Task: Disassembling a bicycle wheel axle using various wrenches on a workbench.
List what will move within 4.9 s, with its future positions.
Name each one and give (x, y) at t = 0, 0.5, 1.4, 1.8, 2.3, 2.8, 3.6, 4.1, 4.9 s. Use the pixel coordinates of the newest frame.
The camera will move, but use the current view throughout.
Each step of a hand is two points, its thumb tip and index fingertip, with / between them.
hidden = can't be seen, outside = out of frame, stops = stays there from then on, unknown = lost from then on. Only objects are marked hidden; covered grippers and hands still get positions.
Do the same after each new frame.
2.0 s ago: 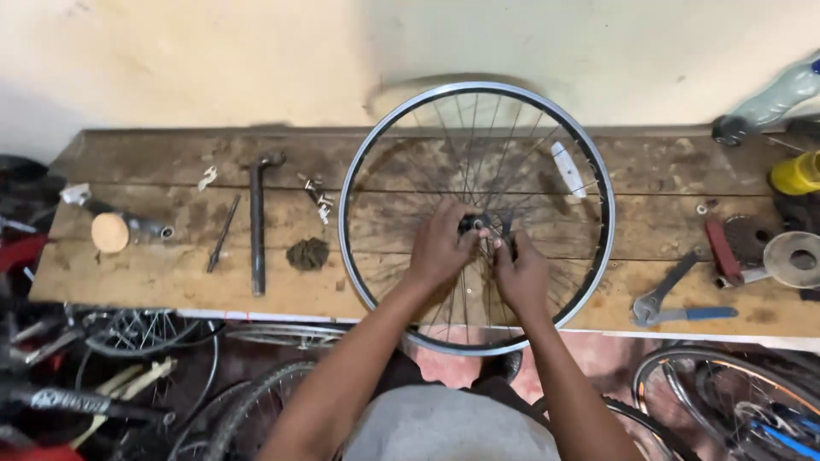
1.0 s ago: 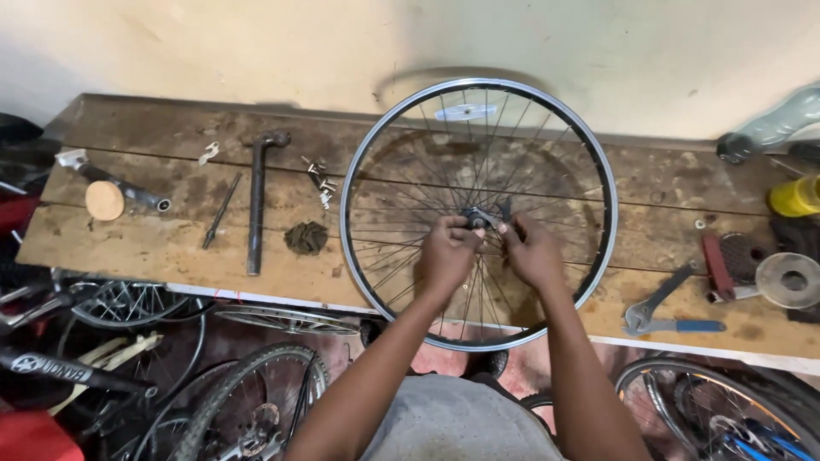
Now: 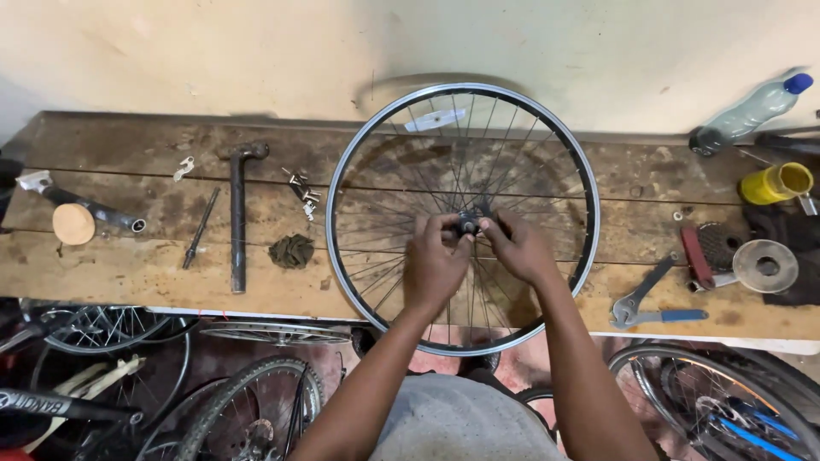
black-handled scissors: (488, 216) (485, 225) (487, 222) (487, 225) (488, 227) (482, 239) (501, 228) (489, 222) (486, 222)
left hand: (471, 238)/(458, 221) (460, 211)/(457, 214) (480, 223)/(461, 214) (478, 224)/(463, 216) (475, 222)/(463, 215) (457, 219)/(459, 214) (479, 244)/(464, 220) (467, 243)/(460, 223) (462, 246)/(464, 222)
right hand: (485, 220)/(491, 235) (461, 229)/(485, 231) (476, 226)/(490, 235) (474, 220)/(489, 237) (471, 224)/(489, 234) (486, 243)/(484, 249) (486, 227)/(483, 222) (458, 234)/(468, 216) (462, 226)/(476, 225)

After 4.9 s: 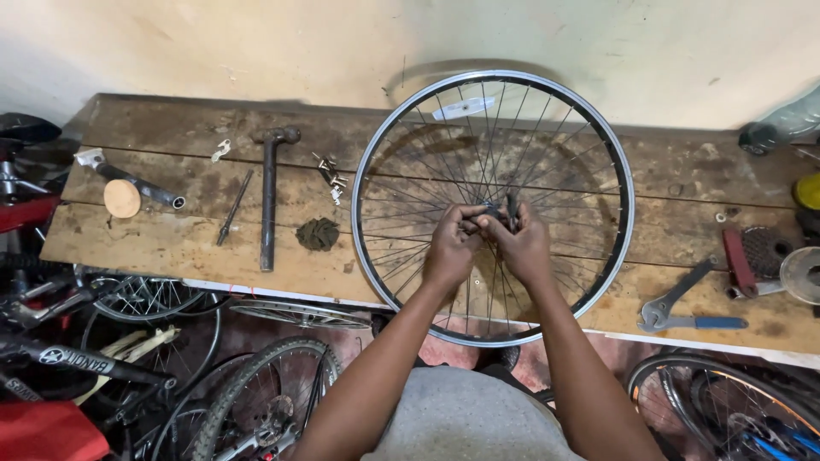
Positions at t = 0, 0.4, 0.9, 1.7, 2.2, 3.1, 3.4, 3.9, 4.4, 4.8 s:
black-handled scissors: (509, 214) (502, 214) (503, 220) (519, 226) (562, 249) (640, 232) (644, 235) (643, 244) stops
left hand: (482, 235)/(485, 212) (483, 232)/(484, 210) (484, 242)/(487, 212) (485, 234)/(486, 219) (535, 266)/(533, 247) (598, 272)/(590, 244) (555, 273)/(553, 249) (478, 250)/(479, 241) (455, 261)/(445, 240) (464, 256)/(461, 251)
right hand: (483, 216)/(499, 216) (478, 212)/(504, 225) (478, 222)/(495, 227) (497, 237)/(512, 216) (541, 247)/(558, 236) (627, 229)/(649, 229) (648, 235)/(676, 231) (600, 253)/(627, 248) (566, 250)/(589, 236) (491, 268)/(520, 232)

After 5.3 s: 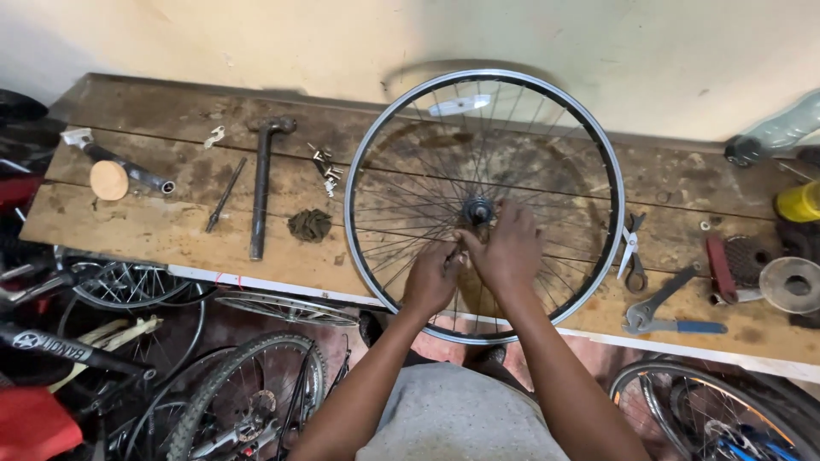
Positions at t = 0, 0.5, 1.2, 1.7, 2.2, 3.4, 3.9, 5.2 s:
spoked bicycle wheel: (480, 207) (486, 200) (502, 131) (524, 136) (551, 146) (563, 141) (554, 141) (548, 148)
left hand: (460, 258)/(461, 256) (456, 257)/(461, 253) (471, 218)/(482, 201) (498, 224)/(507, 200) (485, 239)/(490, 233) (479, 123)/(487, 119) (505, 143)/(507, 144) (534, 174)/(533, 177)
right hand: (460, 232)/(505, 206) (467, 217)/(518, 210) (498, 179)/(555, 135) (572, 163)/(559, 185) (602, 156)/(567, 203) (607, 162)/(573, 205) (617, 171)/(577, 198) (620, 172)/(589, 205)

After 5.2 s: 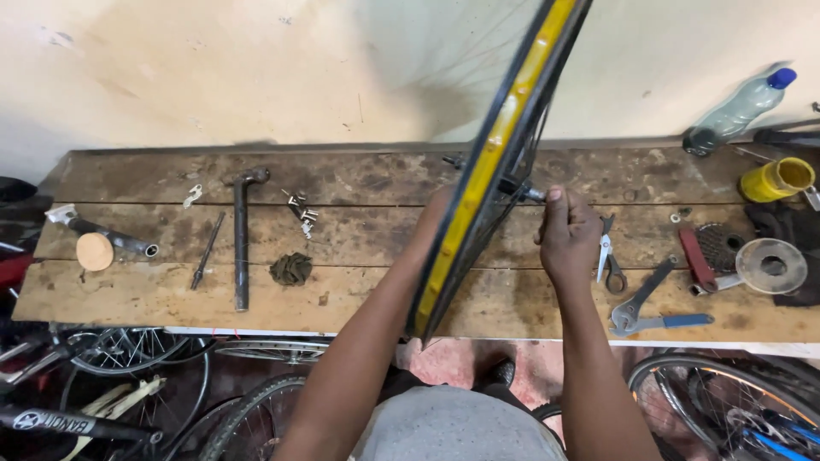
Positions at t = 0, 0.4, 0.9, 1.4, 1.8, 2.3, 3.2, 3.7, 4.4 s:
spoked bicycle wheel: (497, 173) (505, 174) (516, 178) (510, 181) (509, 185) (513, 184) (501, 181) (463, 211) (463, 202)
left hand: (490, 198)/(492, 200) (482, 196)/(486, 203) (492, 208)/(480, 192) (490, 207)/(479, 190) (489, 208)/(475, 194) (479, 213)/(475, 195) (489, 206)/(469, 192) (469, 280)/(482, 245) (344, 219)/(338, 214)
right hand: (565, 188)/(543, 223) (569, 189)/(537, 238) (560, 196)/(528, 214) (537, 205)/(515, 234) (547, 207)/(547, 205) (549, 199)/(534, 218) (494, 229)/(511, 210) (489, 249)/(507, 227) (471, 239)/(492, 215)

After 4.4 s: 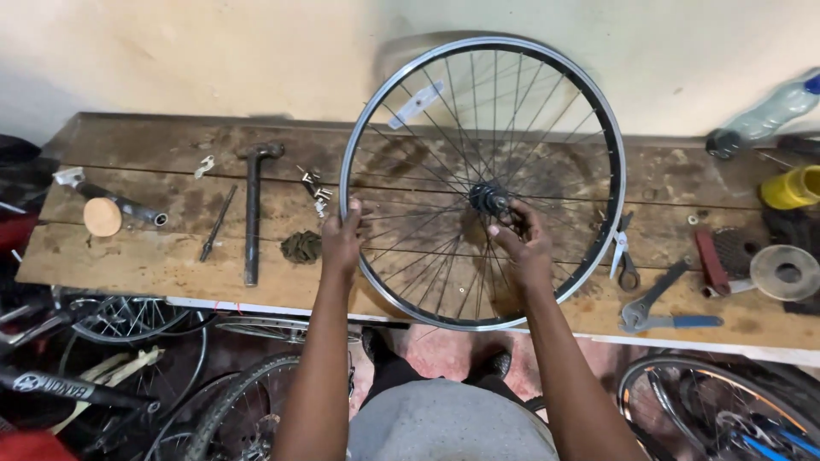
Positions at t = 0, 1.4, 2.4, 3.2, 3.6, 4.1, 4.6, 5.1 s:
spoked bicycle wheel: (483, 190) (494, 213) stops
flat wrench with black shaft: (655, 295) (655, 295) (655, 295) (657, 291) (672, 283) (603, 231) (558, 216) (558, 214)
red handle sleeve: (711, 259) (711, 259) (723, 256) (684, 260) (695, 248) (712, 250) (650, 272) (658, 266)
left hand: (363, 198)/(355, 194) (566, 276)/(573, 265) (654, 294)/(657, 278) (643, 314)/(633, 296) (656, 295)/(648, 300) (615, 210)/(605, 211) (538, 201)/(533, 193) (537, 202)/(537, 195)
right hand: (490, 227)/(512, 205) (568, 257)/(569, 245) (702, 277)/(717, 279) (665, 282)/(673, 282) (689, 265)/(693, 267) (730, 265)/(723, 252) (668, 280)/(653, 268) (667, 277)/(656, 266)

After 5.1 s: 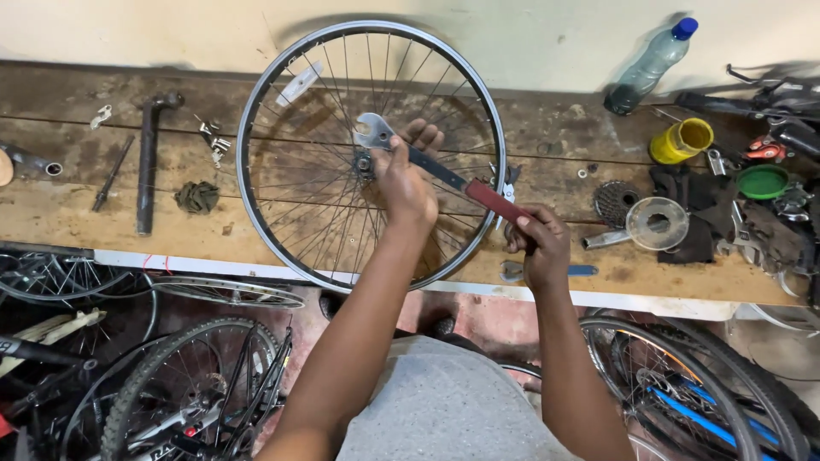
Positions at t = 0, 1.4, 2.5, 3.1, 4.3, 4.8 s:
flat wrench with black shaft: (413, 155) (397, 157) (390, 158) (395, 162) (433, 171) (423, 176)
red handle sleeve: (497, 205) (491, 216) (458, 238) (457, 242) (446, 216) (440, 218)
left hand: (389, 142)/(390, 135) (376, 144)/(364, 132) (377, 149)/(389, 150) (380, 148)/(396, 148) (438, 171)/(456, 167) (425, 158)/(440, 179)
right hand: (519, 219)/(514, 209) (515, 228)/(506, 217) (466, 241)/(460, 228) (465, 234)/(454, 220) (466, 228)/(451, 217) (462, 208)/(448, 222)

